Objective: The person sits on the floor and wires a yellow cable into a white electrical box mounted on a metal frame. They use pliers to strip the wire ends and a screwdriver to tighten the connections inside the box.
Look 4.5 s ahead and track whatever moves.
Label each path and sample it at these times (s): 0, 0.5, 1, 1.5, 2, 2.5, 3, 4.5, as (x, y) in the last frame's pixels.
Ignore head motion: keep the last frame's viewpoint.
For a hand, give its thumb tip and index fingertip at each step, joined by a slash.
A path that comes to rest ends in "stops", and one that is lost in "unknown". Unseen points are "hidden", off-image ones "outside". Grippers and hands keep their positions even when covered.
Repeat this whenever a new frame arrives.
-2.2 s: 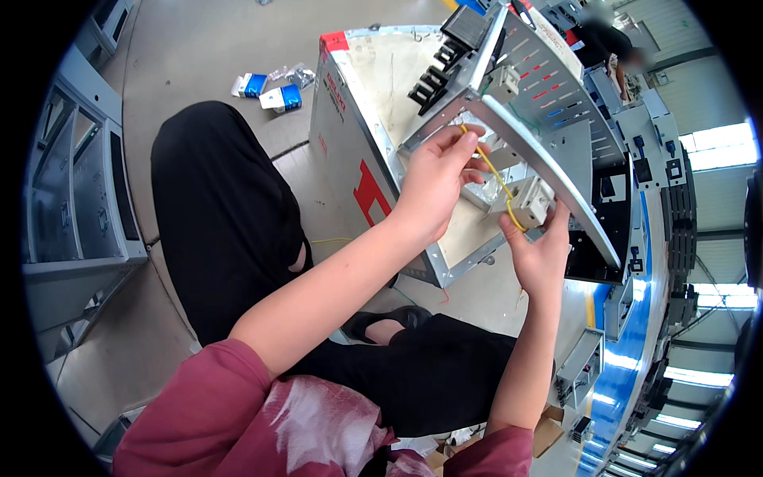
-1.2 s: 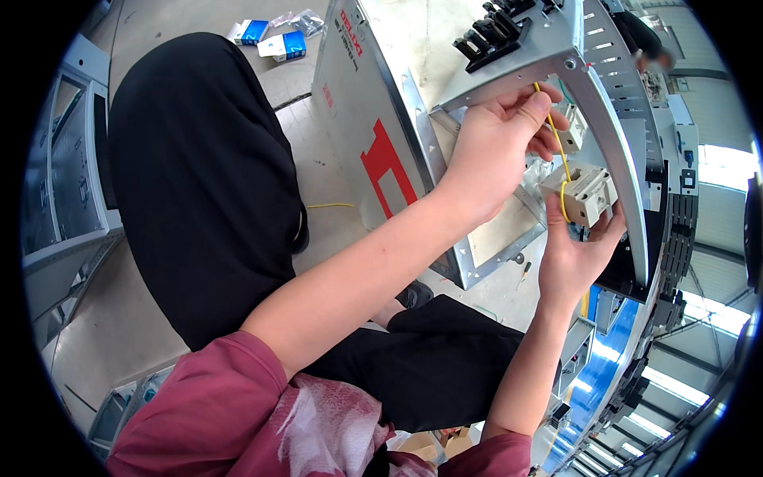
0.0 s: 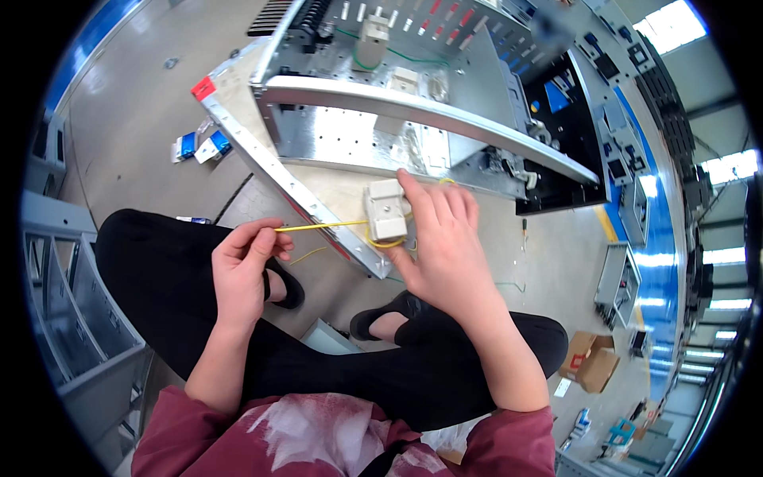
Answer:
blue-handled cutting pliers: hidden (385, 251) (446, 269) (520, 289) (383, 352) (281, 291) (294, 293) (311, 285)
left hand: (269, 228)/(281, 221) (271, 232)/(275, 223) (258, 230)/(265, 218) (275, 226)/(282, 217) (265, 233)/(270, 223) stops
right hand: (394, 248)/(405, 183) (389, 273)/(396, 268) (396, 242)/(401, 239) (515, 314)/(526, 307) (394, 354)/(358, 349) (260, 345)/(240, 311) (289, 346)/(266, 317) (317, 340)/(293, 313)

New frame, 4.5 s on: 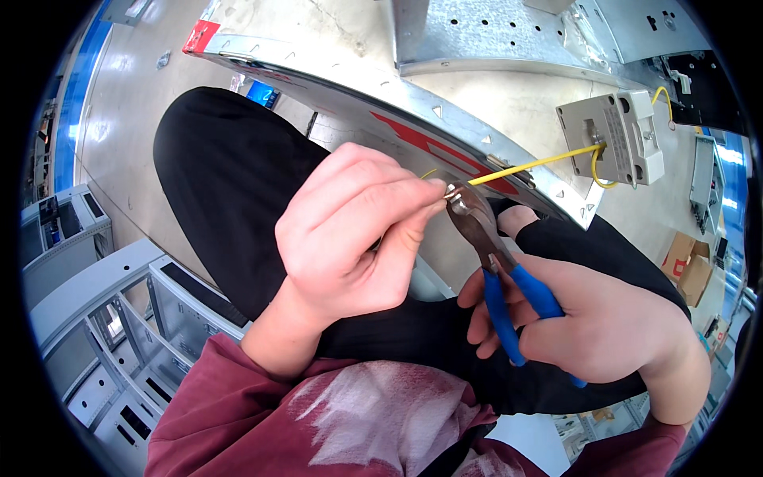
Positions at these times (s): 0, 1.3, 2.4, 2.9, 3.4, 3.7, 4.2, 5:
yellow wire: (563, 156) (571, 140) (576, 149) (569, 136) (558, 133) (552, 130) (549, 129) (573, 140)
blue-handled cutting pliers: (501, 265) (530, 235) (548, 301) (543, 314) (489, 245) (475, 225) stops
left hand: (426, 198)/(429, 184) (442, 201)/(441, 180) (464, 208)/(467, 187) (450, 165)/(450, 156) (405, 167)/(428, 148) (428, 188)/(427, 161) (440, 188)/(437, 168) (475, 127)/(521, 184)
right hand: (528, 348)/(473, 306) (487, 298)/(489, 301) (482, 335)/(467, 311) (478, 340)/(469, 336) (489, 247)/(495, 242) (459, 198)/(465, 191) (487, 196)/(487, 201) (510, 336)/(508, 311)

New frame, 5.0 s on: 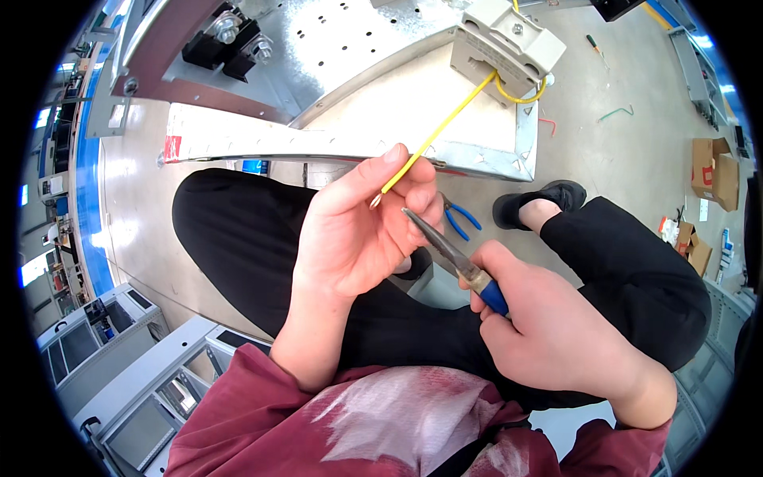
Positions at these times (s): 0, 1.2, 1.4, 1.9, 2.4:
yellow wire: (465, 103) (475, 109) (478, 113) (484, 112) (429, 181)
needle-nose pliers: (467, 270) (464, 274) (471, 282) (474, 291) (478, 299)
left hand: (371, 140)/(424, 170) (378, 167)/(400, 221) (387, 180)/(392, 239) (395, 191)/(406, 250) (398, 199)/(414, 235)
right hand: (493, 314)/(485, 290) (480, 318)/(473, 283) (487, 311)/(483, 275) (487, 304)/(471, 278) (490, 308)/(465, 303)

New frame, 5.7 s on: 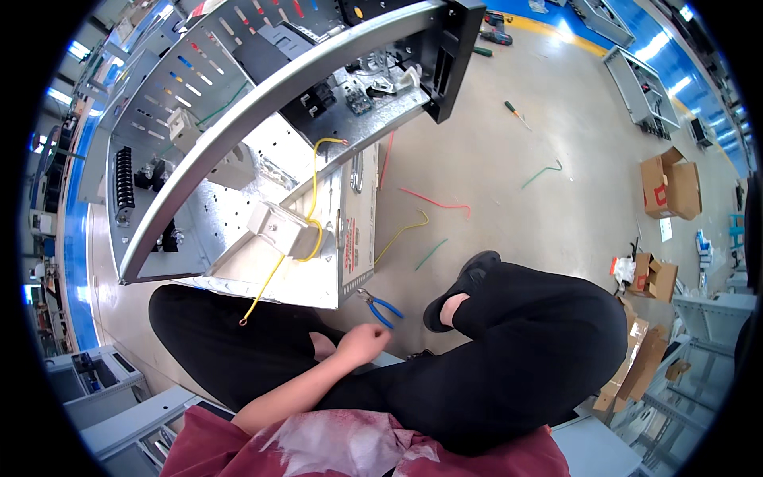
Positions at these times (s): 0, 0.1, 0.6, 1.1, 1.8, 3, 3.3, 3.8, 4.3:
blue-handled cutting pliers: (379, 306) (379, 306) (379, 306) (386, 302) hidden (391, 327) stops
long red wire: (387, 159) (387, 159) (387, 159) (387, 159) (387, 159) (601, 204) (672, 248) (542, 172) (519, 165)
left hand: (386, 334)/(383, 340) (390, 341)/(383, 343) (375, 311)/(355, 311) (393, 304)/(371, 306) (395, 317)/(383, 312) (486, 210)/(482, 226) (610, 275)/(613, 208) (563, 267)/(584, 239) (508, 214)/(523, 211)
right hand: (628, 333)/(632, 320) (631, 325)/(638, 304) (506, 276)/(504, 235) (489, 241)/(500, 221) (384, 201)/(376, 186) (722, 222)/(706, 217) unknown

